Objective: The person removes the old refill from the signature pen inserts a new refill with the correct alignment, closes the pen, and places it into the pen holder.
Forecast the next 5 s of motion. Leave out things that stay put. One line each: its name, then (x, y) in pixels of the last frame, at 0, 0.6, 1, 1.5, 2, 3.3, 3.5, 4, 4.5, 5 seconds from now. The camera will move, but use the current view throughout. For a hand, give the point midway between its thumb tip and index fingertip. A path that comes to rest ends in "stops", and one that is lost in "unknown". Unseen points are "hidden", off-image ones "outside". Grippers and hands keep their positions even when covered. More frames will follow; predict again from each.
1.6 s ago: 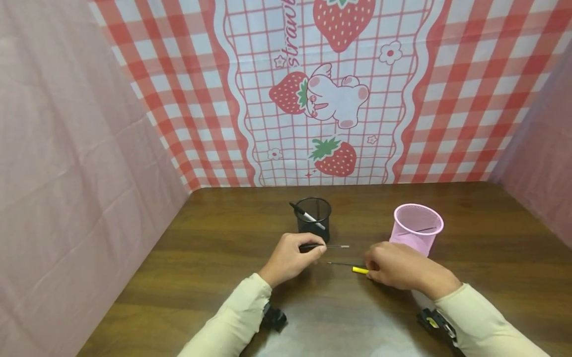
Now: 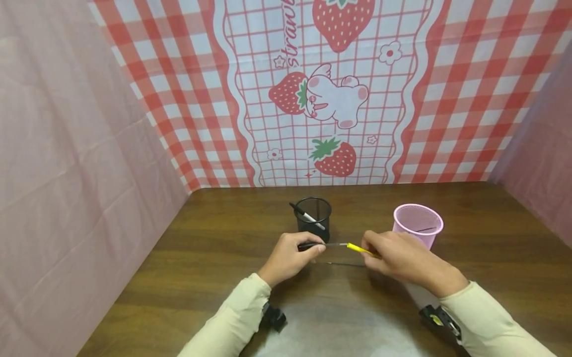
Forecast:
yellow pen barrel: (360, 250) (357, 248) (354, 251) (353, 250) (352, 248) (347, 248) stops
right hand: (371, 254) (368, 254) (363, 255) (362, 253) (359, 251) (357, 250) (357, 249) (357, 248) (352, 249) (352, 250)

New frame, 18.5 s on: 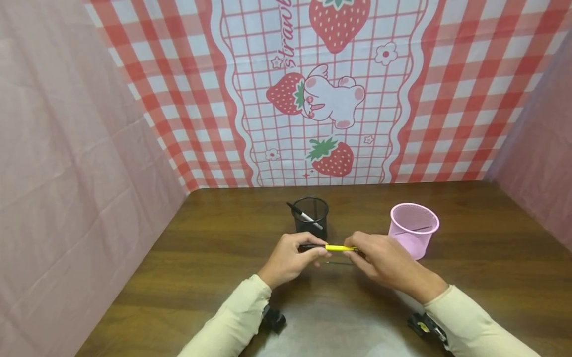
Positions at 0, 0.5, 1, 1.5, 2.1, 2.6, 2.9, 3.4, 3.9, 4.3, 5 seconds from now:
black pen front section with refill: (313, 246) (312, 246) (314, 247) (314, 244) (312, 244) (312, 244) (312, 243) (313, 240) (312, 239) (310, 236) (302, 228)
yellow pen barrel: (341, 249) (339, 250) (340, 250) (340, 249) (343, 247) (342, 248) (342, 248) (342, 250) (340, 250) (337, 249) (330, 242)
left hand: (332, 248) (333, 249) (332, 249) (332, 247) (330, 247) (330, 247) (329, 247) (331, 244) (329, 242) (326, 240) (317, 231)

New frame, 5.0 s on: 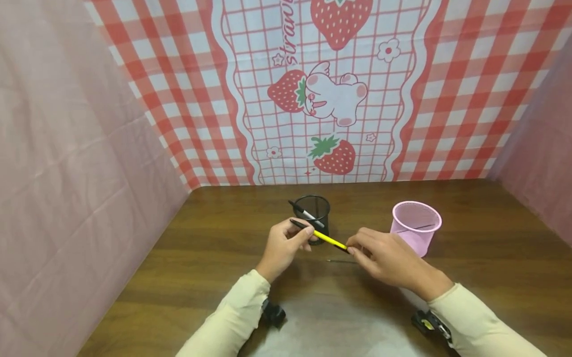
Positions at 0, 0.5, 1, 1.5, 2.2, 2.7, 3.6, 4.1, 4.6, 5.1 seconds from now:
black pen front section with refill: (303, 226) (292, 216) (286, 208) (282, 200) (284, 200) (289, 200) (300, 205) (297, 211) stops
yellow pen barrel: (332, 241) (322, 230) (316, 222) (311, 209) (309, 210) (310, 214) (315, 220) (314, 229) stops
left hand: (318, 229) (308, 219) (302, 209) (298, 200) (299, 201) (302, 201) (313, 207) (312, 209) (301, 202) (303, 201)

